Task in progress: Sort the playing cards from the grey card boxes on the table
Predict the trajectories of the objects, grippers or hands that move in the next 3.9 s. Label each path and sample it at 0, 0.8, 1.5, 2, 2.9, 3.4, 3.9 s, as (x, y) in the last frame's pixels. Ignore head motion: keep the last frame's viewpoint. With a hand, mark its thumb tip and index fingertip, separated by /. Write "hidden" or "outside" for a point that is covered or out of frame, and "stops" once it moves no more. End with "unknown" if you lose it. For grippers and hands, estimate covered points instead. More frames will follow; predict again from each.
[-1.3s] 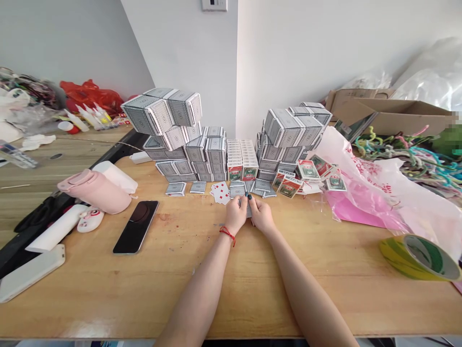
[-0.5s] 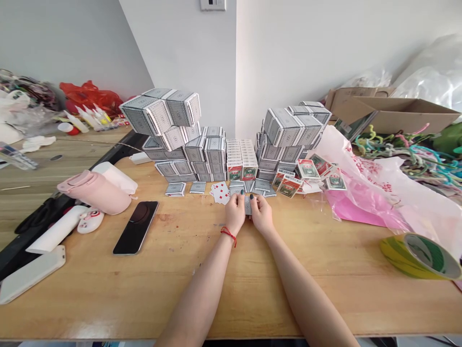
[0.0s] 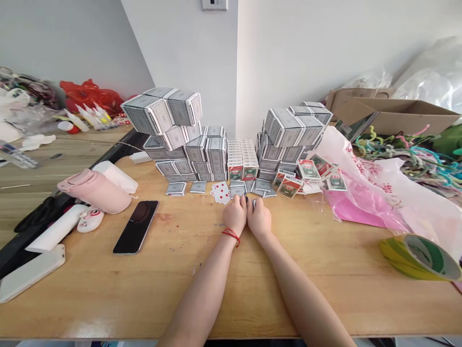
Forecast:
folded grey-backed playing card: (248, 203) (250, 205) (250, 204) (255, 202) (251, 205) (251, 206) (242, 195)
left hand: (243, 197)/(242, 203) (243, 197)/(247, 203) (246, 198)/(249, 207) (254, 199)/(250, 212) (247, 197)/(247, 208) (245, 195)/(241, 209) (233, 192)/(236, 194)
right hand: (249, 201)/(251, 206) (258, 197)/(252, 201) (255, 200)/(253, 203) (262, 195)/(262, 203) (257, 200)/(253, 203) (261, 196)/(261, 212) (258, 197)/(251, 199)

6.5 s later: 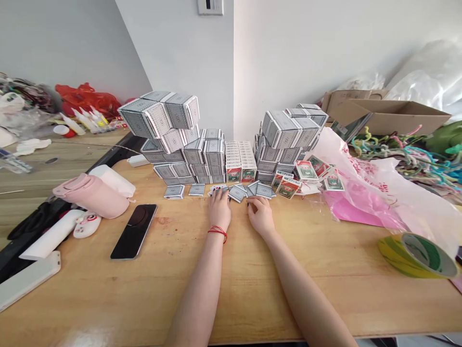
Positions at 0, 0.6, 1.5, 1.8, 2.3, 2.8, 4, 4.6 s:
bunch of red diamond playing cards: (218, 191) (217, 193) (253, 195) (251, 198) (250, 198) (250, 199) (244, 201) (249, 201)
left hand: (227, 200)/(230, 192) (226, 196)/(224, 185) (247, 204)/(249, 194) (243, 199)/(244, 195) (240, 197)/(239, 193) (235, 198)/(236, 199) (237, 195)/(237, 199) (243, 200)/(241, 199)

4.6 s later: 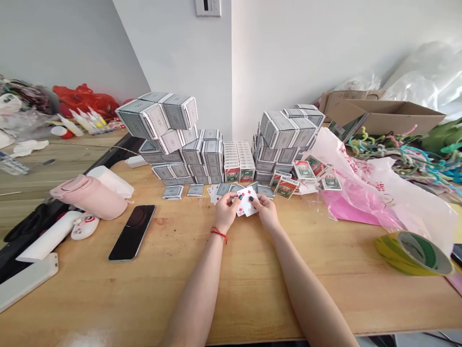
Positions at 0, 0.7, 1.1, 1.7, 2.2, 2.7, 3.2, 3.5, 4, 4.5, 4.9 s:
bunch of red diamond playing cards: (247, 200) (247, 198) (247, 198) (247, 199) (254, 197) (254, 197) (254, 196) (257, 195) (257, 195) (257, 195) (254, 198)
left hand: (242, 200)/(240, 200) (241, 199)/(241, 202) (241, 199)/(241, 203) (242, 201)/(240, 190) (222, 194)/(222, 190) (234, 201)/(229, 188) (232, 202)/(233, 198) (243, 208)/(235, 204) (248, 219)/(233, 205) (242, 220)/(230, 207) (237, 213)/(233, 208)
right hand: (252, 199)/(251, 199) (255, 197)/(254, 199) (254, 197)/(254, 199) (255, 198)/(255, 197) (261, 196)/(262, 195) (261, 196)/(262, 195) (261, 196)/(262, 195) (264, 195)/(265, 194) (264, 195)/(265, 194) (264, 195)/(266, 194) (261, 197)/(262, 195)

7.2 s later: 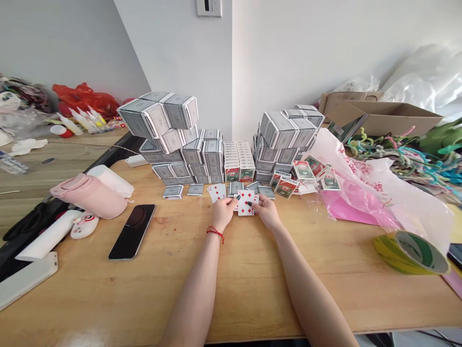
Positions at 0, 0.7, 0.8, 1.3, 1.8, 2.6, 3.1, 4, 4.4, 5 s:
left hand: (238, 199)/(231, 212) (239, 200)/(229, 211) (239, 200)/(229, 211) (237, 203)/(238, 209) (241, 208)/(244, 208) (246, 208)/(242, 212) (246, 207)/(238, 212) (242, 207)/(235, 211) (240, 205)/(238, 208) (240, 201)/(236, 209)

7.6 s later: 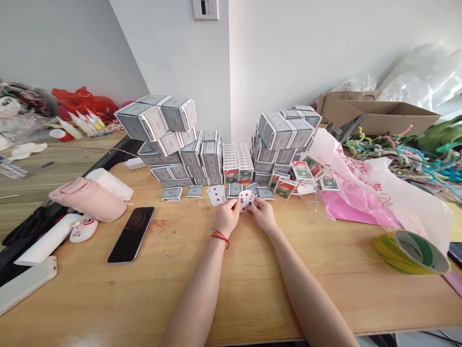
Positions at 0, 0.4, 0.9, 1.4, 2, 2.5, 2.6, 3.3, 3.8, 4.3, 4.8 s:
left hand: (240, 202)/(239, 212) (245, 204)/(246, 209) (248, 207)/(254, 203) (249, 208)/(253, 205) (237, 201)/(240, 203) (243, 203)/(244, 214) (245, 204)/(245, 215) (245, 205)/(245, 216) (243, 205)/(244, 216) (238, 199)/(236, 210) (242, 201)/(238, 212)
right hand: (249, 204)/(246, 200) (251, 204)/(249, 204) (256, 201)/(253, 206) (261, 198)/(256, 209) (248, 203)/(244, 200) (251, 203)/(249, 204) (251, 203)/(250, 204) (253, 202)/(252, 199) (253, 202)/(251, 201) (254, 201)/(252, 201) (251, 201)/(253, 205)

